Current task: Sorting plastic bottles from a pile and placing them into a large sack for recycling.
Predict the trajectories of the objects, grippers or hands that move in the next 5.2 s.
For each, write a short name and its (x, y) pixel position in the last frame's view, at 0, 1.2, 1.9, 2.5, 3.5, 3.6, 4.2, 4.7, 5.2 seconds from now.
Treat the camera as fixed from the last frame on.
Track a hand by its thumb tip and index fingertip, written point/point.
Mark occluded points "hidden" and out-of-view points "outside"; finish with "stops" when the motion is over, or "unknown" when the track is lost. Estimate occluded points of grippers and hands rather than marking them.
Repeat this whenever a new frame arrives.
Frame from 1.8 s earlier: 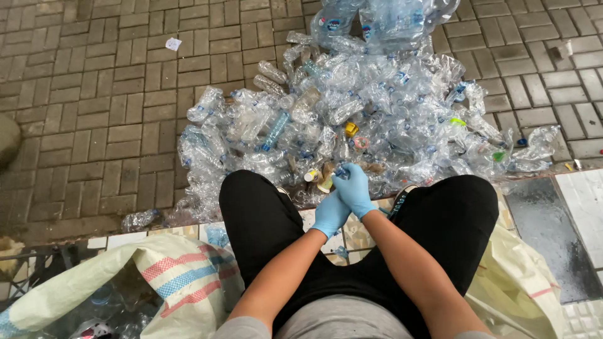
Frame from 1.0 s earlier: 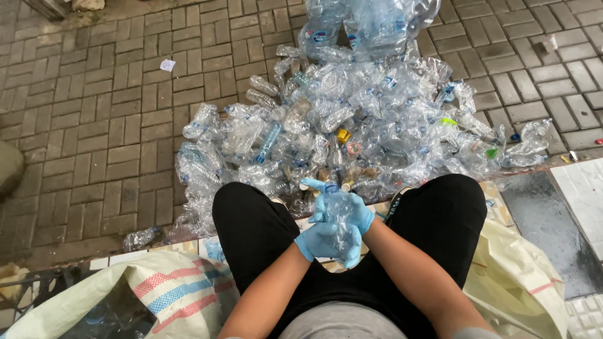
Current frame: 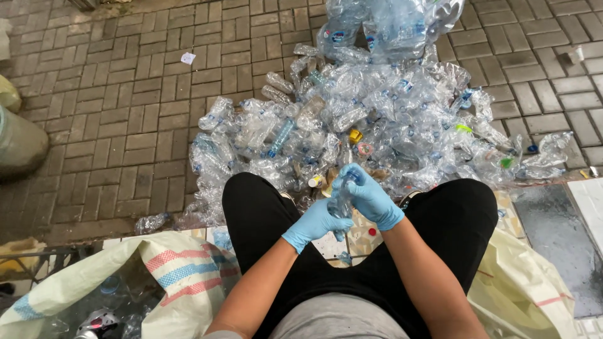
clear plastic bottle with blue neck ring: (344, 198) (354, 220) (339, 184) (331, 182) (34, 326) outside hidden hidden hidden
left hand: (351, 225)/(347, 213) (356, 223)/(354, 235) (347, 200)/(340, 188) (331, 192)/(325, 187) outside outside outside/(17, 336) (265, 182)/(252, 159) (276, 158)/(259, 140)
right hand: (346, 184)/(344, 172) (375, 205)/(349, 185) (335, 175)/(335, 166) (326, 177)/(333, 171) (85, 295)/(35, 274) outside (96, 278)/(60, 259) (279, 167)/(272, 151) (307, 164)/(304, 152)

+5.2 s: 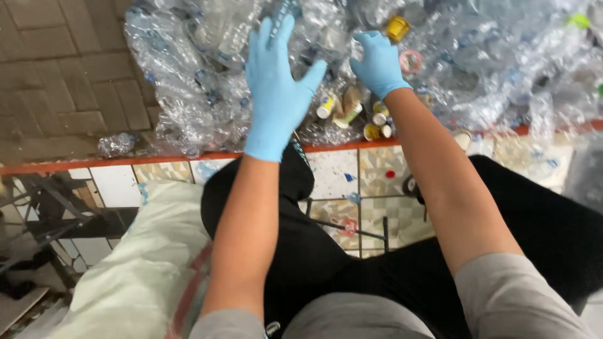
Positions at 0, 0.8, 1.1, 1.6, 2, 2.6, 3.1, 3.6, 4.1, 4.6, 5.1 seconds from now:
clear plastic bottle with blue neck ring: hidden (325, 71) (337, 65) (358, 177) (399, 292) (371, 213) (367, 228) (380, 335) (361, 248) (363, 192) (382, 322)
left hand: (322, 66)/(290, 20) (288, 52)/(252, 11) (339, 78)/(324, 60) (341, 191)/(385, 185) (366, 250)/(407, 272) (394, 239)/(381, 213) (383, 257)/(382, 243) (341, 302)/(381, 324) (363, 253)/(355, 228) (352, 202)/(349, 198) (378, 293)/(378, 308)
right hand: (355, 59)/(356, 36) (340, 66)/(334, 53) (356, 106)/(358, 74) (407, 211)/(445, 167) (455, 276)/(399, 224) (354, 201)/(363, 183) (372, 214)/(372, 206) outside/(358, 286) (349, 255)/(353, 232) (339, 195)/(351, 187) outside/(367, 321)

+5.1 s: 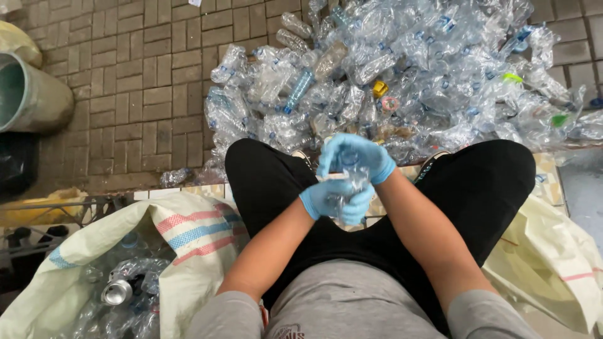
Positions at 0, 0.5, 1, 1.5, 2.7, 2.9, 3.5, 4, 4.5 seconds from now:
clear plastic bottle with blue neck ring: (349, 181) (352, 198) (345, 170) (349, 138) (185, 252) outside hidden hidden hidden
left hand: (351, 182)/(355, 200) (335, 204)/(356, 209) (353, 183)/(355, 171) (362, 154)/(355, 148) (206, 259)/(194, 257) outside outside (299, 194)/(287, 165) (366, 107)/(365, 80)
right hand: (381, 147)/(330, 156) (344, 194)/(342, 192) (336, 128)/(341, 142) (345, 106)/(348, 119) (163, 271)/(154, 258) outside (152, 309)/(128, 305) (312, 157)/(299, 149) (408, 74)/(402, 73)

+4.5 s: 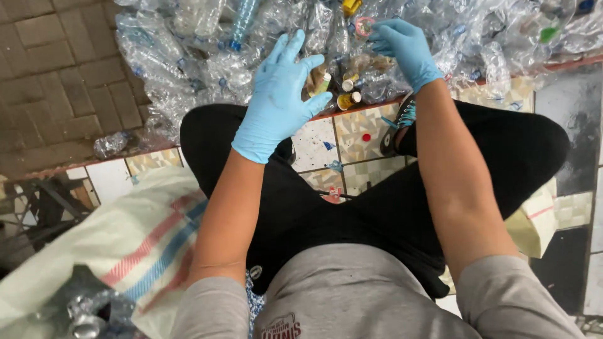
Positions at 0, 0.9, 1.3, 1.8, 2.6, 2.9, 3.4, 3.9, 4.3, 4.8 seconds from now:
clear plastic bottle with blue neck ring: hidden (450, 18) (410, 22) (297, 95) (311, 151) (326, 176) (322, 153) (327, 185) (343, 250) (338, 179)
left hand: (325, 99)/(320, 56) (322, 83)/(315, 58) (327, 89)/(318, 48) (303, 95)/(294, 88) (282, 168)/(327, 158) (305, 173)/(340, 181) (330, 156)/(330, 150) (347, 195)/(343, 202) (341, 264)/(353, 275) (348, 194)/(347, 190)
right hand: (381, 29)/(372, 26) (421, 51)/(432, 34) (388, 52)/(396, 28) (312, 134)/(300, 127) (350, 132)/(338, 84) (372, 143)/(320, 120) (301, 134)/(304, 134) (319, 155)/(311, 160) (339, 194)/(320, 196) (323, 148)/(325, 153)

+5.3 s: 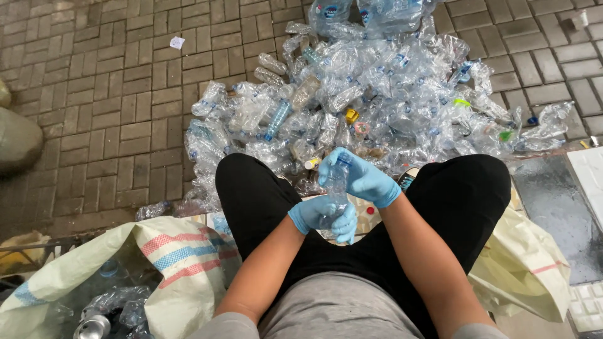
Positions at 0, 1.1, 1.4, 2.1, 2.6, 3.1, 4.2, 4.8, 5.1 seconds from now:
clear plastic bottle with blue neck ring: (335, 193) (345, 147) (344, 153) (342, 193) (343, 184) (341, 173) hidden outside hidden
left hand: (335, 215)/(343, 220) (342, 160)/(341, 163) (342, 157)/(344, 174) (326, 184)/(338, 208) (353, 199)/(350, 197) (349, 185)/(348, 183) (320, 141)/(318, 138) outside unknown
right hand: (354, 190)/(332, 163) (328, 148)/(340, 137) (328, 150)/(341, 141) (376, 151)/(337, 165) (346, 142)/(330, 159) (336, 140)/(332, 153) (291, 110)/(296, 116) outside (75, 336)/(46, 337)

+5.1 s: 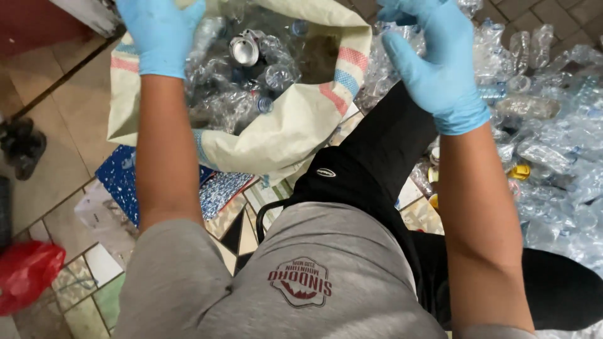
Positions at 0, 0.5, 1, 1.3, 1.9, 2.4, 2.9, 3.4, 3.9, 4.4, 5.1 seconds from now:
crumpled clear plastic bottle: hidden hidden hidden hidden hidden (551, 174) (559, 172) (541, 173) (530, 193) (515, 192) (524, 210)

